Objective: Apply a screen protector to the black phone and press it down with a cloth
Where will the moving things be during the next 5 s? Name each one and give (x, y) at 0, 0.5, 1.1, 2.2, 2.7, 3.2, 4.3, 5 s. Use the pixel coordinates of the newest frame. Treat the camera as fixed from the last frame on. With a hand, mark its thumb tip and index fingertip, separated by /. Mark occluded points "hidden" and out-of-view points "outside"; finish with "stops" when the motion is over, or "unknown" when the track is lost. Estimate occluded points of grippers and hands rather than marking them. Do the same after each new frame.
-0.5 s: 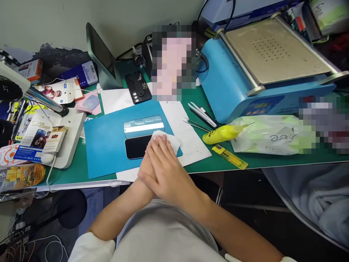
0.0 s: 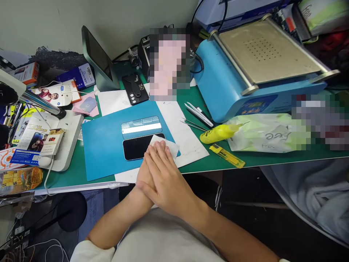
white cleaning cloth: (164, 148) (159, 147) (140, 152) (160, 142) (153, 143) (162, 145) (161, 144) (161, 141)
left hand: (164, 161)/(145, 145) (177, 157)/(152, 146) (121, 185)/(135, 144) (143, 146)/(154, 134) (124, 170)/(133, 142) unknown
right hand: (136, 178)/(143, 149) (133, 179)/(138, 151) (114, 187)/(122, 154) (140, 172)/(146, 141) (128, 174)/(132, 144) (134, 173)/(140, 144) (135, 177)/(137, 151) (136, 173)/(137, 149)

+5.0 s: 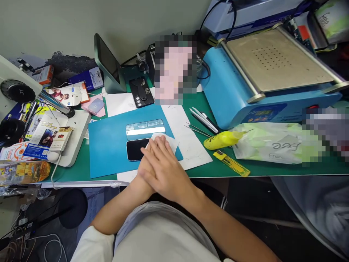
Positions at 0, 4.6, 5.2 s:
white cleaning cloth: (164, 144) (147, 153) (160, 146)
left hand: (138, 170)/(140, 145) (156, 168)/(151, 148) (170, 166)/(168, 145)

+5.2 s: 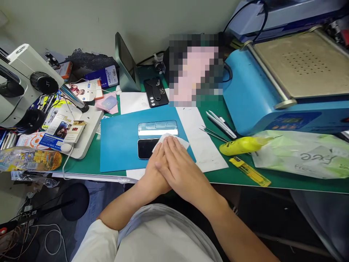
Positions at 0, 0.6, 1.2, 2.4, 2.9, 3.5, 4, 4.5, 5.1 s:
white cleaning cloth: (172, 145) (161, 151) (145, 146) (163, 148) (148, 144) (171, 144) (142, 148) (172, 143) (155, 151)
left hand: (181, 166)/(181, 145) (168, 172)/(170, 152) (155, 163)/(152, 143) unknown
right hand: (154, 161)/(162, 139) (146, 176)/(151, 149) (130, 166)/(135, 142) (148, 171)/(154, 146) (132, 162)/(137, 139) (160, 161)/(165, 138) (127, 174)/(131, 148) (158, 161)/(164, 139) (137, 170)/(143, 146)

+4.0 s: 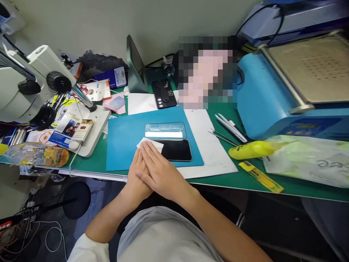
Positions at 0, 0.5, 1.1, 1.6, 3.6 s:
white cleaning cloth: (149, 148) (180, 143) (163, 151) (165, 144) (186, 147)
left hand: (158, 168)/(156, 148) (191, 167)/(191, 144) unknown
right hand: (134, 172)/(139, 147) (166, 161)/(173, 139) (145, 169)/(151, 145) (149, 166)/(156, 143) (151, 178)/(154, 152)

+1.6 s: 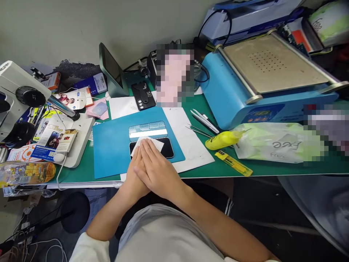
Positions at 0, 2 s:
white cleaning cloth: (147, 148) (166, 148)
right hand: (134, 171)/(139, 148) (136, 183)/(138, 156)

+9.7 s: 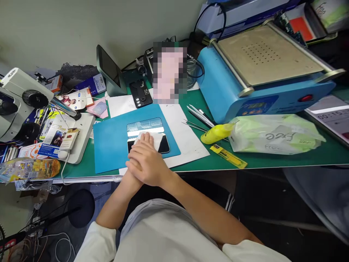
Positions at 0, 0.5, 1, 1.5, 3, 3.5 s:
white cleaning cloth: (149, 141) (157, 151) (132, 153) (164, 147) (104, 148) (104, 148)
clear glass screen protector: (145, 126) (145, 126) (145, 126) (145, 126) (141, 145) (142, 140)
right hand: (127, 163)/(127, 162) (135, 176)/(133, 171) (112, 180)/(109, 171) (180, 179)/(169, 174) (150, 147)/(148, 149) (145, 143)/(139, 146)

